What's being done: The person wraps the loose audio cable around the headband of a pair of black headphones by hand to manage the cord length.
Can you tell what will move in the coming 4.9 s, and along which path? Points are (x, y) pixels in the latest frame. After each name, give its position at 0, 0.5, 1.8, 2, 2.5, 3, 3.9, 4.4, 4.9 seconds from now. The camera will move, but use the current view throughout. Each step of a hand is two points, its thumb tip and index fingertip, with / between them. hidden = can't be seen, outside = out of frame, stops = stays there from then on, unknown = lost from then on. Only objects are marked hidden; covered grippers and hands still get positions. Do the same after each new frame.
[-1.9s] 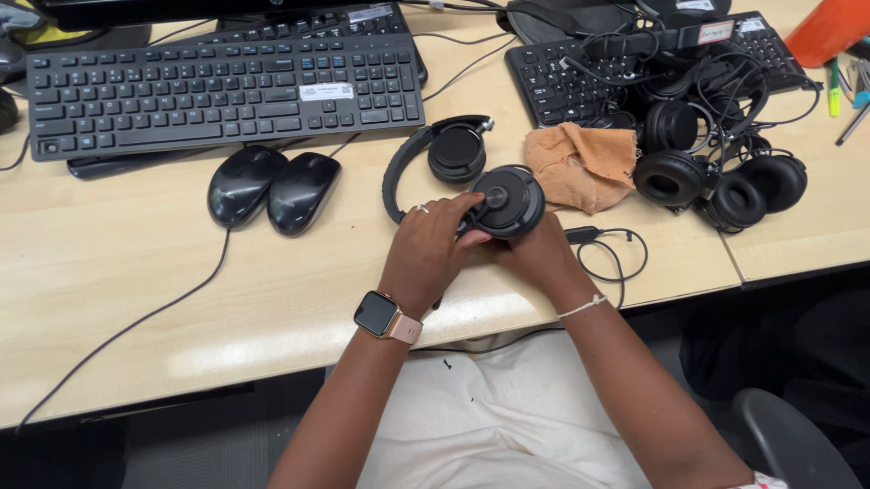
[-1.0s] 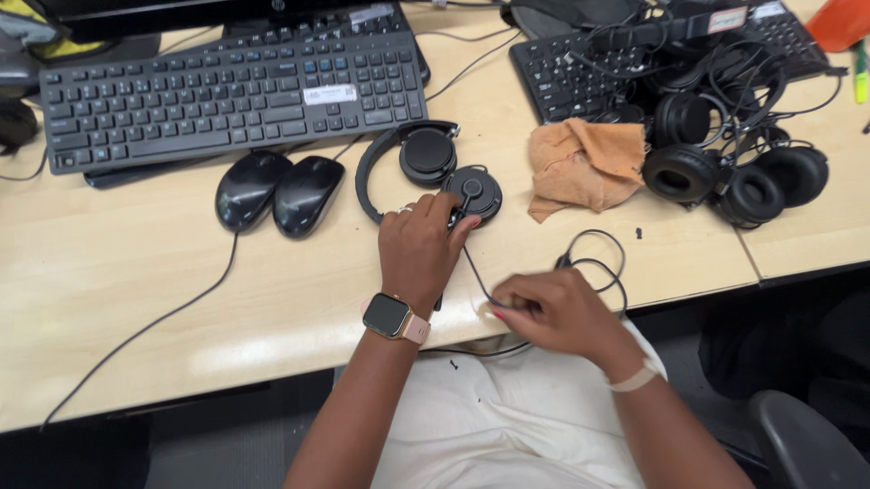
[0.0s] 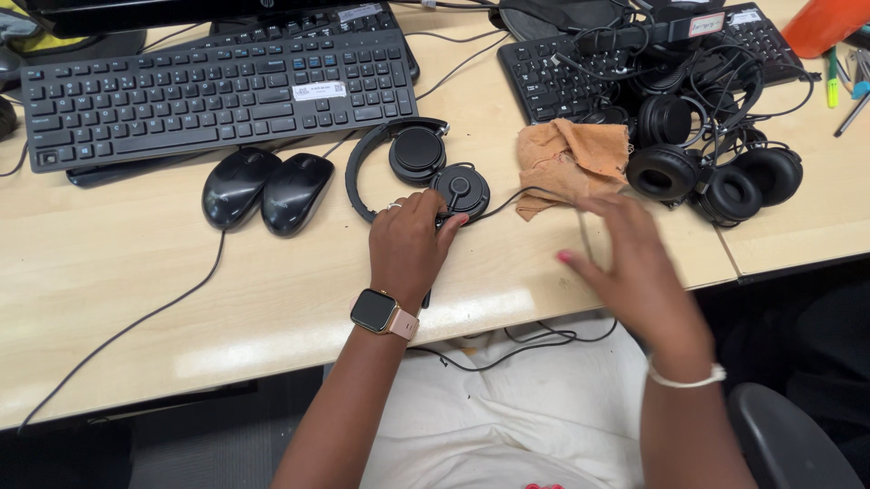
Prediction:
black headphones with cable: (428, 178) (427, 177) (452, 183) (439, 184) (452, 178) (466, 186) (439, 191) (496, 211) (498, 209)
left hand: (466, 218)/(440, 213) (465, 218)/(440, 213) (476, 225)/(451, 218) (476, 225)/(451, 217) (512, 279)/(463, 204) (478, 241)/(469, 218) (484, 243)/(471, 231) (487, 246)/(482, 224) (485, 244)/(498, 211)
right hand: (558, 254)/(583, 192) (459, 266)/(471, 223) (463, 256)/(468, 231) (465, 262)/(464, 250) (505, 224)/(497, 221) (491, 236)/(488, 225) (472, 229)/(475, 204) (489, 206)/(511, 185) (498, 202)/(512, 199)

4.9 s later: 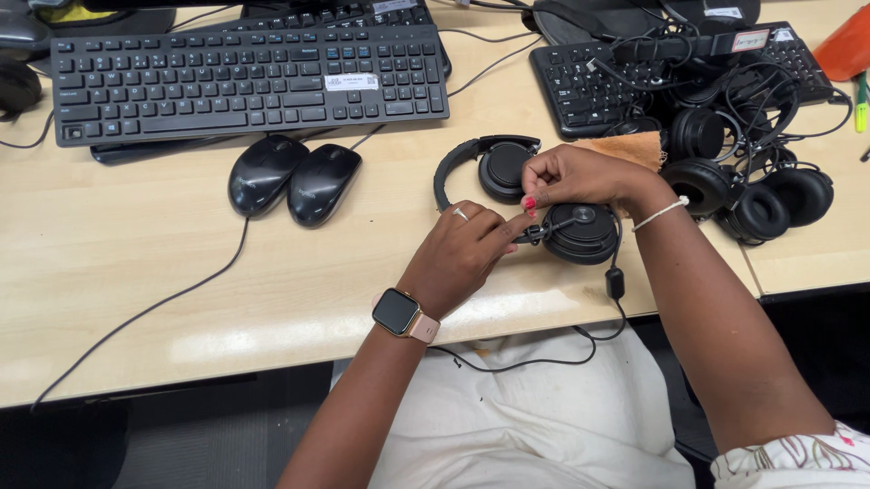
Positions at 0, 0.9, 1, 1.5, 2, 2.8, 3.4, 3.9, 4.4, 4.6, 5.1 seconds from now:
black headphones with cable: (527, 215) (507, 187) (507, 187) (502, 178) (487, 178) (485, 187) (497, 201) (505, 214) (511, 240) stops
left hand: (515, 249)/(532, 217) (497, 223)/(485, 204) (498, 223)/(485, 205) (494, 218)/(479, 200) (500, 217)/(489, 204) (497, 228)/(493, 222) (491, 244)/(522, 203) (488, 245)/(512, 223) (486, 236)/(491, 216) (483, 265)/(505, 238) (480, 267)/(503, 220)
right hand: (526, 208)/(539, 206) (528, 250)/(544, 213) (511, 255)/(541, 212) (473, 267)/(475, 258) (507, 274)/(511, 271) (514, 238)/(526, 225) (529, 210)/(538, 199) (543, 213)/(547, 222) (525, 202)/(533, 210) stops

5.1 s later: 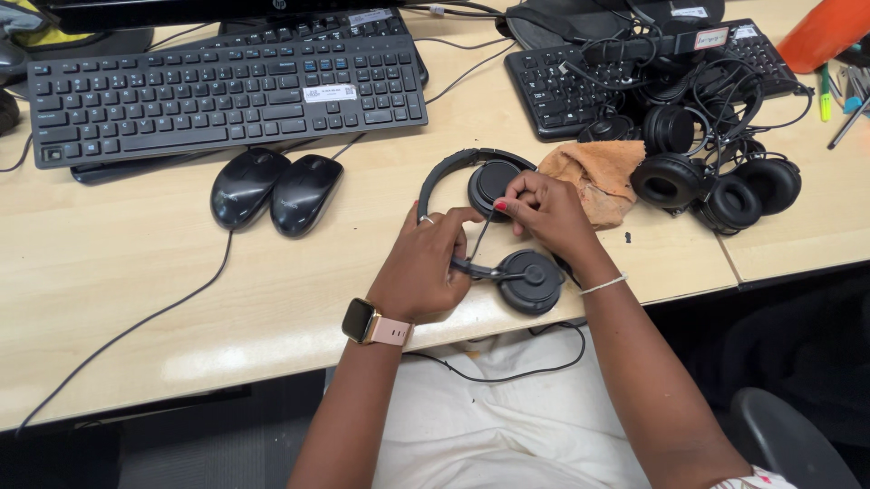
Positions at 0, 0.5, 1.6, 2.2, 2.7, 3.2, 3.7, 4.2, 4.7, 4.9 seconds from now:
black headphones with cable: (492, 242) (502, 239) (498, 201) (450, 182) (497, 202) (511, 194) (506, 199) (487, 210) (496, 218) (495, 215)
left hand: (460, 268)/(480, 220) (491, 288)/(504, 245) (492, 250)/(468, 220) (474, 227)/(447, 189) (441, 245)/(460, 223) (468, 235)/(473, 229) (493, 274)/(485, 252) (465, 260)/(461, 253) stops
right hand: (498, 203)/(510, 206) (502, 199)/(517, 202) (510, 215)/(511, 198) (457, 296)/(451, 278) (478, 270)/(464, 266) (481, 272)/(473, 247) (502, 258)/(508, 252) (538, 251)/(528, 225) (588, 247)/(573, 199) (620, 243)/(606, 228)

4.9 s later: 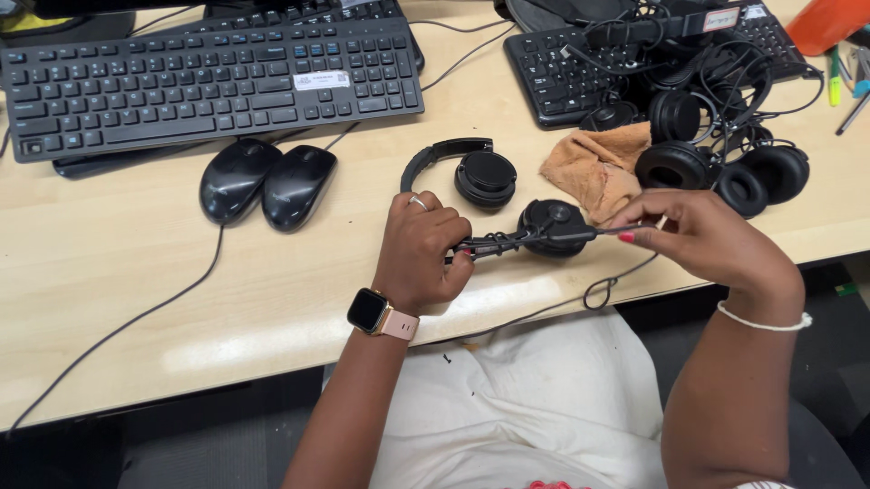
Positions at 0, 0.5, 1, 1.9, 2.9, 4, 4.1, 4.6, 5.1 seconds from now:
black headphones with cable: (498, 211) (501, 215) (480, 168) (441, 179) (443, 185) (439, 183) (440, 183) (443, 185) (471, 200)
left hand: (464, 257)/(458, 246) (455, 260)/(449, 248) (447, 211)/(438, 213) (485, 217)/(450, 191) (484, 267)/(509, 227) (446, 216)/(434, 183) (444, 215)/(433, 170) (473, 225)/(455, 160) (442, 221)/(420, 163)
right hand: (626, 238)/(612, 222) (620, 198)/(611, 174) (510, 207)/(500, 195) (506, 344)/(501, 341) (544, 305)/(523, 306) (695, 213)/(686, 191) (709, 211)/(698, 190) (635, 164)/(629, 119) (531, 193)/(527, 166)

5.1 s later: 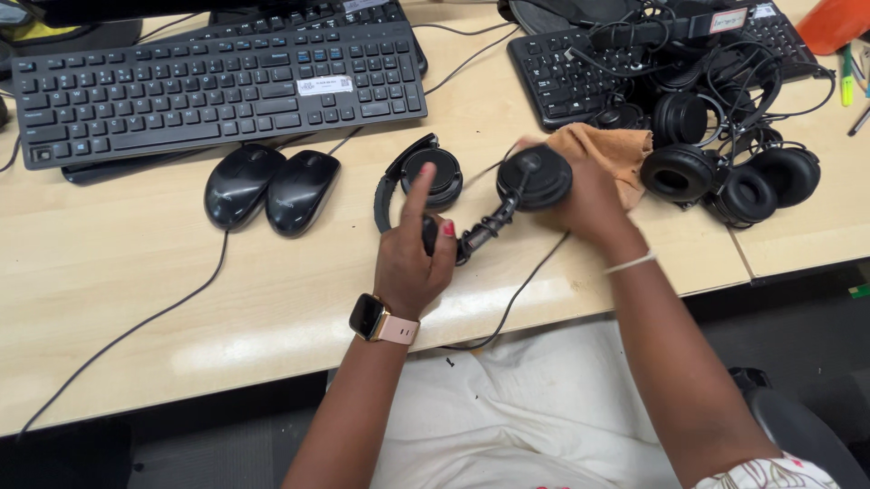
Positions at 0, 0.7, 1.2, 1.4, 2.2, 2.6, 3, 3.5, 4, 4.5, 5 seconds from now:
black headphones with cable: (473, 204) (436, 186) (434, 189) (434, 188) (428, 191) (444, 194) (447, 194) (437, 187) (431, 185) (467, 211) (464, 208)
left hand: (444, 225)/(422, 167) (436, 195)/(425, 154) (428, 199)/(431, 187) (428, 203)/(432, 184) (414, 193)/(406, 179) (450, 248)/(473, 229) (453, 265)/(465, 227) (469, 250)/(464, 209) (470, 254)/(461, 213) (468, 277)/(481, 245) (436, 240)/(455, 229)
right hand: (534, 196)/(530, 170) (554, 345)/(519, 321) (494, 259)/(509, 212) (471, 247)/(474, 228) (482, 325)/(472, 326) (493, 263)/(476, 269) (498, 251)/(481, 258) (491, 385)/(472, 366) (616, 386)/(592, 374) (585, 146)/(596, 140) (529, 156)/(530, 162)

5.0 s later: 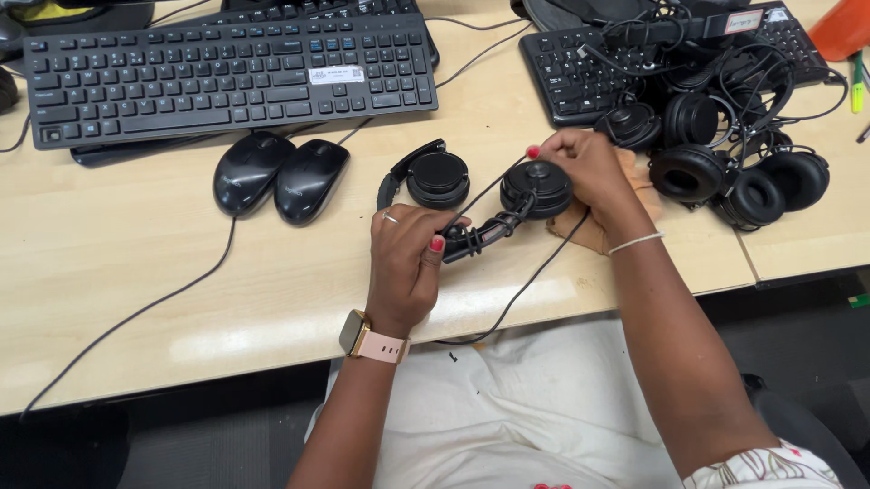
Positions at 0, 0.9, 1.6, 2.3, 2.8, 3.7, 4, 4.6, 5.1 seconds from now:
black headphones with cable: (473, 201) (463, 182) (470, 189) (470, 195) (479, 184) (469, 184) (464, 181) (436, 176) (444, 181)
left hand: (444, 233)/(463, 223) (437, 218)/(435, 190) (443, 226)/(461, 206) (477, 234)/(461, 214) (461, 229)/(471, 198) (472, 258)/(495, 219) (472, 247)/(471, 237) (448, 233)/(444, 230) (453, 244)/(451, 234)
right hand: (536, 153)/(537, 160) (477, 346)/(497, 346) (474, 240)/(471, 238) (452, 286)/(461, 281) (496, 232)/(492, 255) (495, 292)/(492, 285) (495, 334)/(479, 313) (664, 274)/(657, 256) (708, 199)/(709, 198)

